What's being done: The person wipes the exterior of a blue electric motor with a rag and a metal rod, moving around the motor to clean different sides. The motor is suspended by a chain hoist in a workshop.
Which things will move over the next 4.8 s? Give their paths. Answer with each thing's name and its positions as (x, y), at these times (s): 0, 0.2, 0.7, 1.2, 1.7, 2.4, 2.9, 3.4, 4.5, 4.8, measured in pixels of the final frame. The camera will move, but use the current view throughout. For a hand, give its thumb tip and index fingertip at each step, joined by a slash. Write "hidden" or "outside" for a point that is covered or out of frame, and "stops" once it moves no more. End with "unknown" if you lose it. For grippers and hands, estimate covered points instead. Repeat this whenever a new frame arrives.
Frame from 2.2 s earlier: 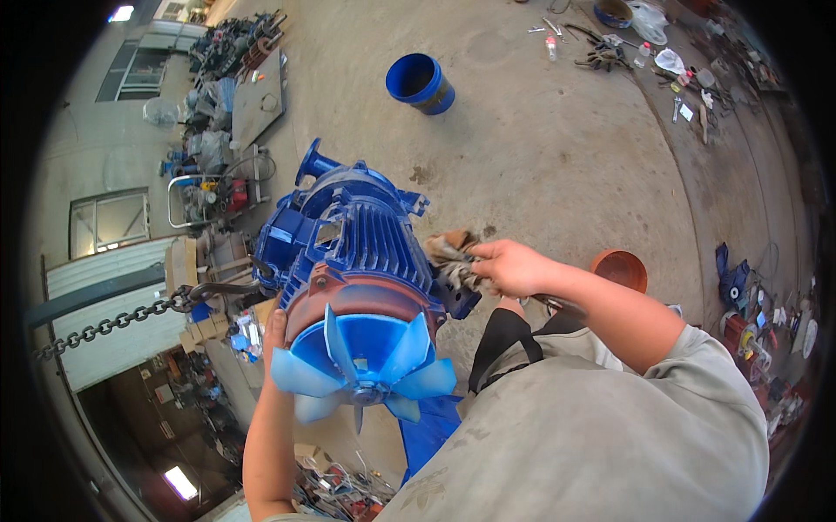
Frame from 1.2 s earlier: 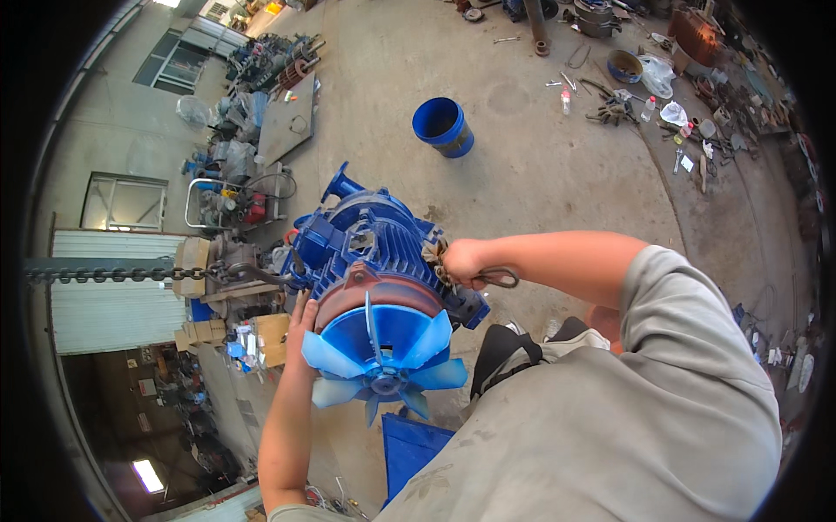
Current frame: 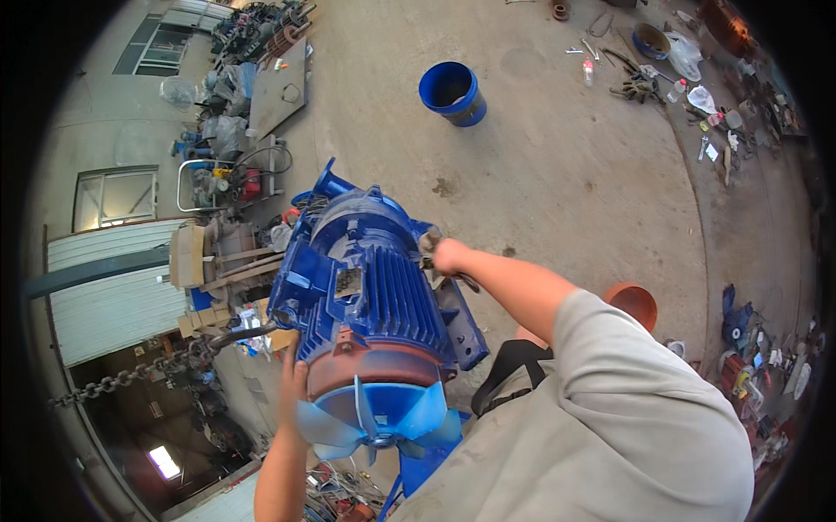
dirty beige rag: (430, 245) (479, 239) (569, 244) (563, 319) (539, 463) (553, 465) (519, 319) (481, 313) (425, 281) (464, 292)
thin metal rod: (464, 279) (535, 276) (616, 314) (614, 382) (587, 479) (603, 436) (579, 345) (539, 306) (445, 298) (503, 272)
blue electric motor with fan: (370, 300) (368, 299) (363, 296) (371, 311) (371, 311) (371, 311) (371, 311) (371, 311) (361, 316) (363, 318)
left hand: (299, 362)/(297, 337) (303, 360)/(303, 336) (306, 330)/(311, 316) (429, 454)/(387, 424) (510, 471)/(515, 455) (508, 455)/(549, 446) (495, 302)/(515, 304) (457, 308)/(470, 301) (450, 307)/(460, 296) (479, 318)/(486, 303)
right hand: (447, 271)/(448, 269) (491, 246)/(484, 250) (586, 267)/(576, 266) (581, 353)/(576, 356) (580, 483)/(564, 442) (623, 463)/(614, 450) (601, 356)/(578, 340) (564, 305)/(532, 301) (454, 299)/(454, 304) (525, 276)/(523, 276)

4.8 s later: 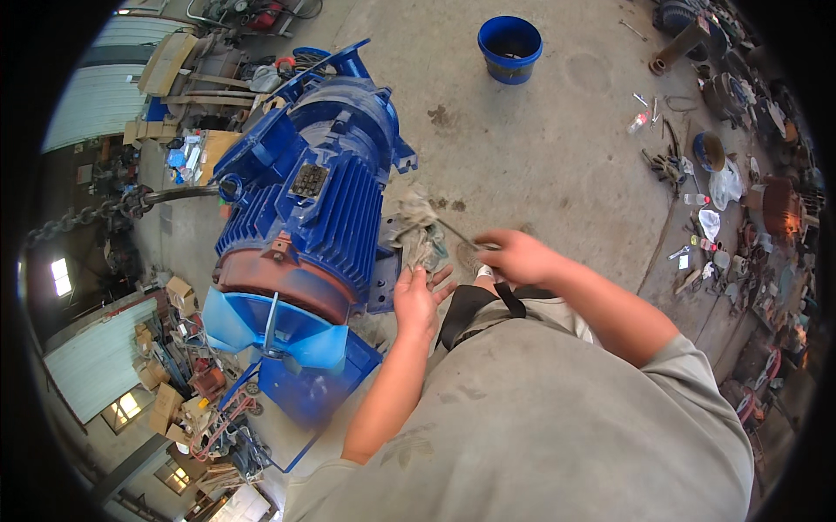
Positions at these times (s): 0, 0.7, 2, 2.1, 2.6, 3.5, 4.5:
dirty beige rag: (418, 235) (460, 238) (417, 304) (415, 310) (246, 235) (267, 228) (327, 219)
thin metal rod: (464, 240) (469, 193) (512, 99) (513, 98) (483, 69) (488, 61) (501, 45)
blue electric motor with fan: (307, 209) (307, 209) (307, 209) (307, 209) (293, 190) (296, 178) (318, 173)
left hand: (419, 266)/(431, 256) (409, 249)/(433, 231) (436, 302)/(406, 296) (430, 304)/(399, 305) (293, 248)/(269, 243) (284, 250)/(245, 251) (333, 226)/(310, 236)
right hand: (483, 257)/(478, 254) (489, 231)/(474, 233) (552, 146)/(544, 150) (551, 142)/(545, 146) (530, 110)/(524, 115) (533, 105)/(529, 112) (556, 84)/(553, 91)

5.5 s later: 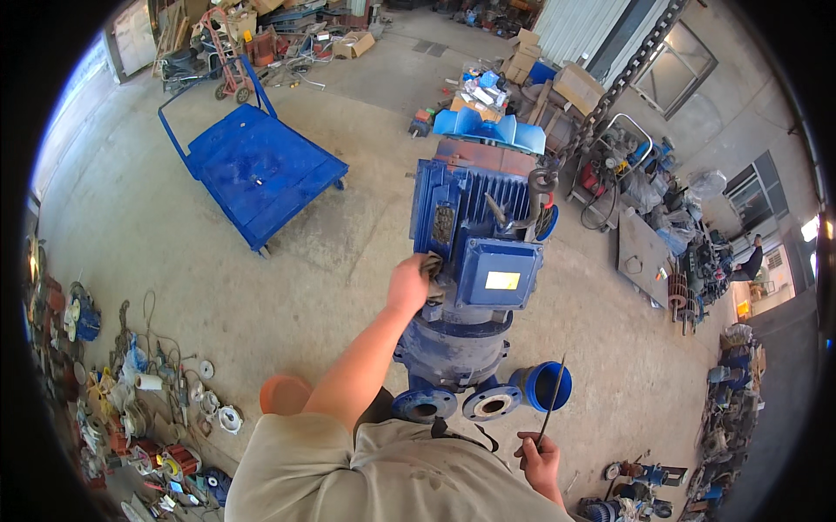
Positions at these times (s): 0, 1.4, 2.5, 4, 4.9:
dirty beige rag: (432, 271) (474, 356) (384, 315) (421, 350) (422, 316)
thin metal rod: (551, 403) (491, 398) (527, 378) (360, 86) (434, 144)
blue electric motor with fan: (470, 254) (468, 238) (468, 238) (468, 238) (436, 253)
left hand: (419, 268)/(422, 253) (460, 365)/(466, 357) (386, 301)/(386, 302) (351, 112)/(355, 109) (413, 137)/(419, 142)
right hand: (526, 439)/(520, 436) (475, 436)/(465, 434) (514, 412)/(496, 416) (423, 347)/(426, 345) (411, 318)/(415, 310)

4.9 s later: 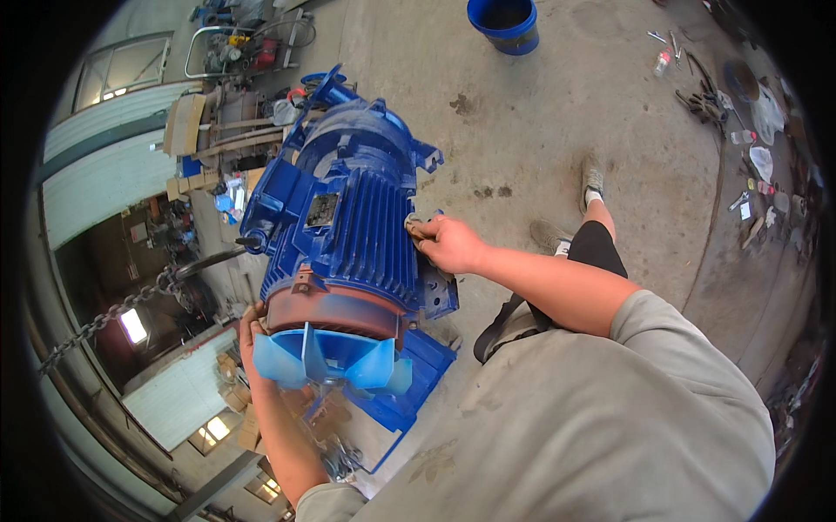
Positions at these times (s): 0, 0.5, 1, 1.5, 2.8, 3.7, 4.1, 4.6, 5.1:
dirty beige rag: (415, 228) (419, 228) (445, 228) (493, 284) (496, 220) (486, 212) (500, 203) (507, 224) (486, 220)
thin metal rod: (251, 295) (263, 289) (261, 331) (485, 421) (566, 125) (502, 159) (551, 136) (550, 112) (578, 160)
left hand: (253, 320)/(258, 305) (264, 308)/(272, 294) (264, 333)/(265, 324) (412, 340)/(437, 287) (486, 211)/(495, 202) (459, 226)/(462, 211) (497, 219)/(456, 208) (491, 247)/(482, 227) (446, 244)/(449, 234)
right hand: (420, 243)/(412, 237) (428, 233)/(417, 225) (446, 232)/(431, 222) (512, 277)/(465, 261) (653, 116)/(604, 104) (569, 114)/(522, 135) (624, 93)/(578, 106) (630, 96)/(592, 97) (636, 126)/(601, 133)

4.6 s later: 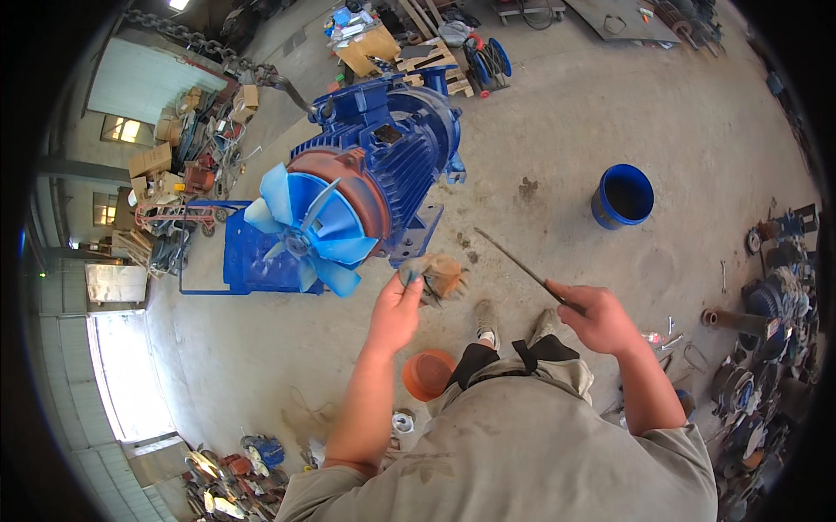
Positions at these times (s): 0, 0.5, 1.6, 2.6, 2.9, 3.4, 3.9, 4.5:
dirty beige rag: (436, 277) (432, 261) (404, 260) (412, 252) (419, 253) (391, 251) (397, 246) (432, 203)
thin metal rod: (525, 268) (502, 300) (436, 268) (417, 284) (416, 285) (409, 286) (412, 254) (436, 209)
left hand: (416, 275)/(426, 261) (401, 245)/(409, 240) (391, 269)/(395, 261) (403, 264)/(396, 250) (406, 260)/(398, 247) (415, 255)/(406, 242) (411, 259)/(412, 243) (408, 259)/(399, 247)
right hand: (567, 315)/(552, 291) (546, 327)/(528, 307) (473, 292)/(456, 275) (433, 310)/(428, 301) (432, 320)/(431, 295) (406, 302)/(407, 289) (428, 292)/(427, 266) (446, 236)/(444, 226)

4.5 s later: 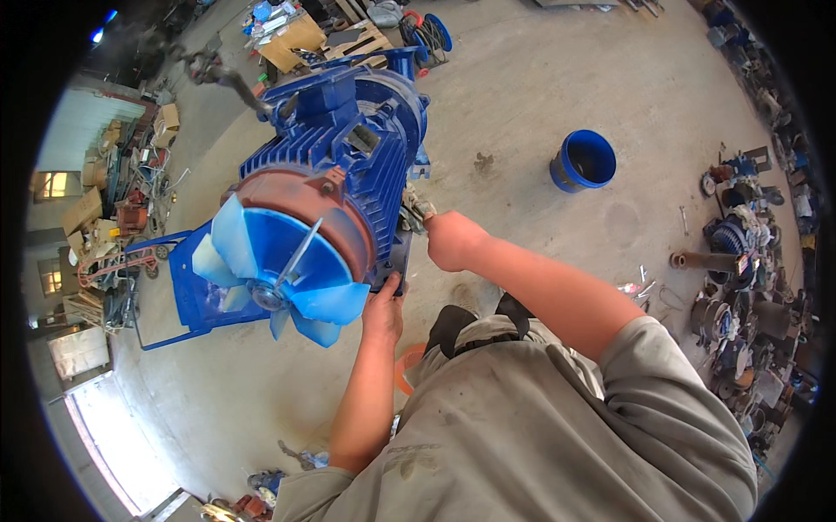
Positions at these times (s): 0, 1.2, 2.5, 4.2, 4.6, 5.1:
dirty beige rag: (415, 209) (414, 239) (385, 233) (330, 236) (337, 226) (325, 224)
thin metal rod: (421, 215) (440, 259) (431, 194) (372, 207) (392, 207) (386, 210)
blue electric motor with fan: (333, 183) (327, 195) (320, 186) (304, 162) (310, 157) (310, 157)
left hand: (395, 276)/(379, 262) (389, 295)/(371, 282) (385, 225)/(378, 234) (292, 269)/(282, 279) (333, 230)/(330, 234) (317, 231)/(320, 238)
right hand: (440, 246)/(432, 233) (485, 274)/(456, 258) (459, 181)/(426, 191) (413, 204)/(386, 202) (420, 203)/(392, 200) (419, 211)/(389, 207)

